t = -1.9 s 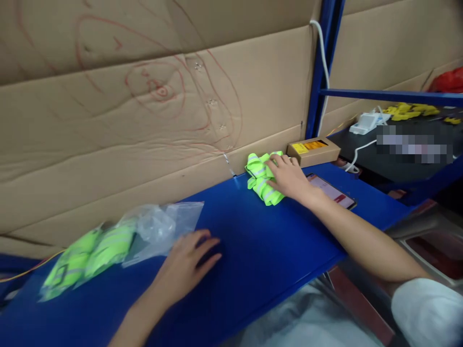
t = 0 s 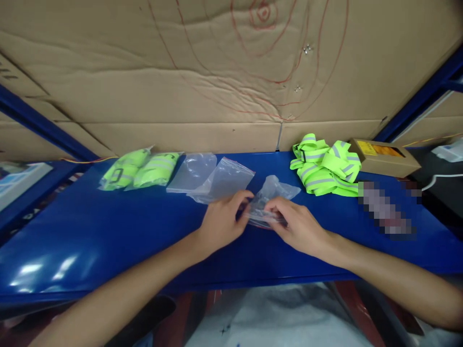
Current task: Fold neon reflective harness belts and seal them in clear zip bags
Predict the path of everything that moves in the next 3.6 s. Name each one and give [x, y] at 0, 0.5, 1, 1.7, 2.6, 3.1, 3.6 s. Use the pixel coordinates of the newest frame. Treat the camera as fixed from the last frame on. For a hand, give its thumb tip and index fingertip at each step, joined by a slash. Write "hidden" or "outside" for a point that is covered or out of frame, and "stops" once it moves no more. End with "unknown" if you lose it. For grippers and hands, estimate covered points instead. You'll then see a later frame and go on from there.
empty clear zip bag: [271, 201] [260, 191] [273, 192] [252, 184] [259, 190] [261, 193] [263, 195]
left hand: [249, 209]/[254, 196] [236, 199]/[243, 200] [253, 214]/[239, 219] [233, 196]/[222, 206] [239, 203]/[229, 211] [241, 205]/[231, 213] [241, 206]/[232, 214]
right hand: [272, 214]/[269, 211] [286, 203]/[270, 197] [286, 205]/[280, 207] [306, 171]/[325, 147] [298, 186]/[307, 164] unknown

